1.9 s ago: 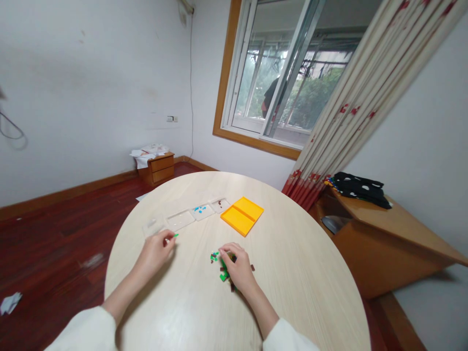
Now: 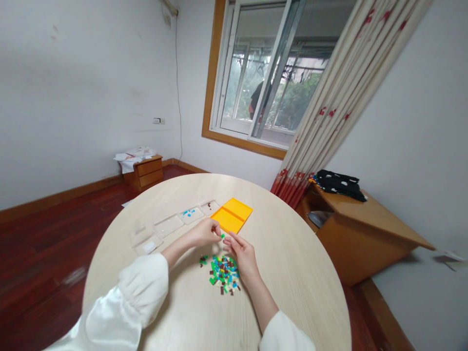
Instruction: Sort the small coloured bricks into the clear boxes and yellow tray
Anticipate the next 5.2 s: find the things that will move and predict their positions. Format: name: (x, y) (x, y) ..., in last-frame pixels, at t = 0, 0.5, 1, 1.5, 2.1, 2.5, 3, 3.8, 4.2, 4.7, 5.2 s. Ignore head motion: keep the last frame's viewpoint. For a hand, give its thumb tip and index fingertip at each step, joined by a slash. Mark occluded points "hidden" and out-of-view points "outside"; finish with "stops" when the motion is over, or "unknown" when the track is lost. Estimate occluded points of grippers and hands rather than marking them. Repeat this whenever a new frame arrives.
small green brick: (222, 236) hidden hidden hidden (231, 220) stops
small green brick: hidden hidden (250, 238) (249, 231) (236, 221) stops
small yellow brick: hidden (231, 238) hidden hidden (145, 239) hidden hidden (144, 239) stops
left hand: (216, 238)/(217, 239) (230, 242)/(230, 243) (232, 219)/(232, 218) (222, 214)/(222, 215) (143, 238)/(147, 245) (151, 241)/(147, 246) (150, 240)/(147, 246) (212, 237)/(207, 245) (211, 236)/(207, 244) (211, 236)/(207, 244) (216, 238)/(212, 245)
right hand: (228, 238)/(227, 233) (231, 238)/(231, 237) (246, 233)/(245, 234) (244, 231)/(243, 231) (237, 218)/(234, 215) (232, 236)/(232, 232) (238, 238)/(237, 235) (233, 259)/(228, 264) (236, 263)/(229, 264) (236, 264)/(228, 263) (235, 252)/(231, 252)

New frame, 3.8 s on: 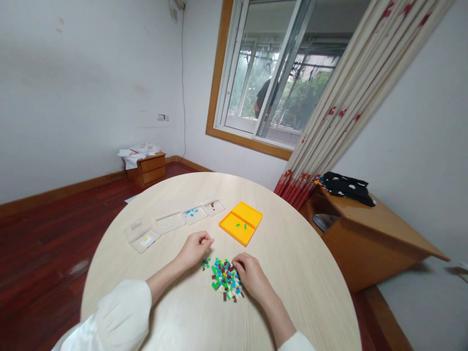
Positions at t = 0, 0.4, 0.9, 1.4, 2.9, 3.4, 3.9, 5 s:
small green brick: hidden hidden hidden (236, 253) (240, 226) stops
left hand: (214, 239)/(209, 247) (213, 239)/(209, 246) (214, 239)/(210, 246) (219, 241)/(214, 248) (204, 255)/(208, 257) (202, 264)/(205, 263) (203, 262)/(208, 263) (205, 261)/(208, 265)
right hand: (236, 263)/(230, 268) (239, 267)/(232, 268) (239, 269)/(230, 267) (238, 256)/(234, 255) (221, 257)/(217, 257) (211, 260)/(206, 263) (226, 244)/(221, 244) (220, 255)/(213, 253)

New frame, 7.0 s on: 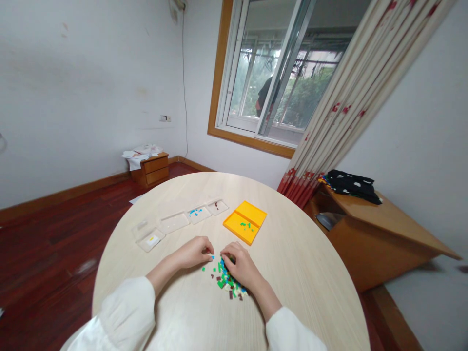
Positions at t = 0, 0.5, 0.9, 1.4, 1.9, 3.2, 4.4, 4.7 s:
small blue brick: (213, 257) (219, 248) (219, 250) (192, 213) (192, 212) hidden hidden hidden
left hand: (210, 258)/(213, 256) (218, 249)/(218, 251) (224, 250)/(220, 254) (200, 215)/(201, 215) (206, 226)/(200, 234) (215, 253)/(222, 256) (225, 244)/(221, 248) (222, 235)/(214, 249)
right hand: (223, 255)/(220, 257) (220, 253)/(216, 246) (220, 251)/(217, 252) (222, 250)/(218, 243) (232, 255)/(221, 255) (248, 232)/(249, 233) (222, 248)/(217, 242) (224, 246)/(221, 247)

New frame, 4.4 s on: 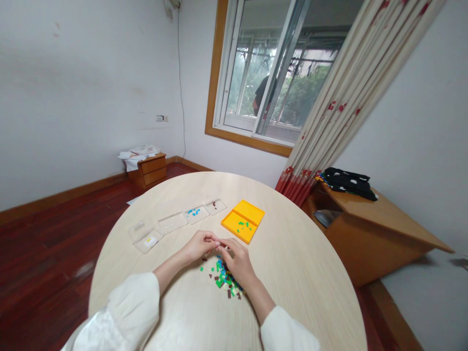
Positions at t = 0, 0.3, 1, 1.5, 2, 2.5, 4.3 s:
small brown brick: (204, 259) (204, 259) (204, 259) (205, 260) (208, 234) (210, 209) (216, 206)
left hand: (223, 244)/(219, 247) (220, 235)/(212, 248) (213, 237)/(204, 245) (204, 262)/(203, 260) (209, 236)/(206, 237) (214, 210)/(208, 210) (197, 217)/(196, 212)
right hand: (220, 247)/(215, 242) (222, 245)/(219, 247) (249, 232)/(257, 220) (246, 234)/(248, 223) (241, 235)/(240, 226) (241, 235)/(239, 227) (233, 242)/(228, 241)

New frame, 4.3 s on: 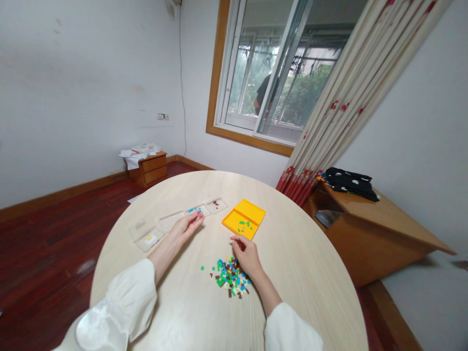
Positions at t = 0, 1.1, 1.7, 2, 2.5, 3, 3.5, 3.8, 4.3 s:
left hand: (198, 216)/(197, 210) (217, 261)/(227, 267) (217, 230)/(211, 234) unknown
right hand: (234, 241)/(229, 240) (237, 239)/(232, 237) (237, 239)/(233, 238) (237, 240)/(232, 238) (236, 240)/(232, 238) (225, 248)/(219, 246) (225, 249)/(219, 248) (225, 249)/(219, 248) (220, 257)/(215, 257)

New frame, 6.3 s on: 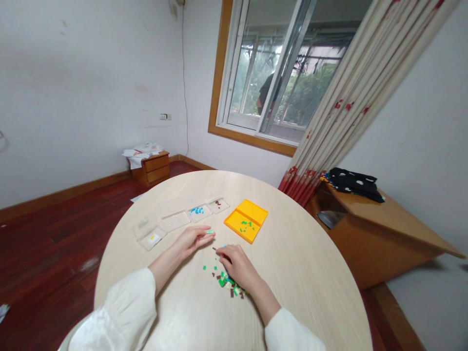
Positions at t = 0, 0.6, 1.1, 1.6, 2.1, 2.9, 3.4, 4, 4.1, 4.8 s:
long green brick: hidden (209, 237) (220, 248) (226, 220) (245, 226) stops
right hand: (221, 258)/(214, 255) (221, 253)/(214, 257) (229, 244)/(221, 241) (250, 233)/(247, 230) (253, 233)/(250, 230) (224, 249)/(223, 246) (230, 241)/(226, 246) (226, 245)/(220, 239) (224, 246)/(218, 239) (234, 262)/(230, 262)

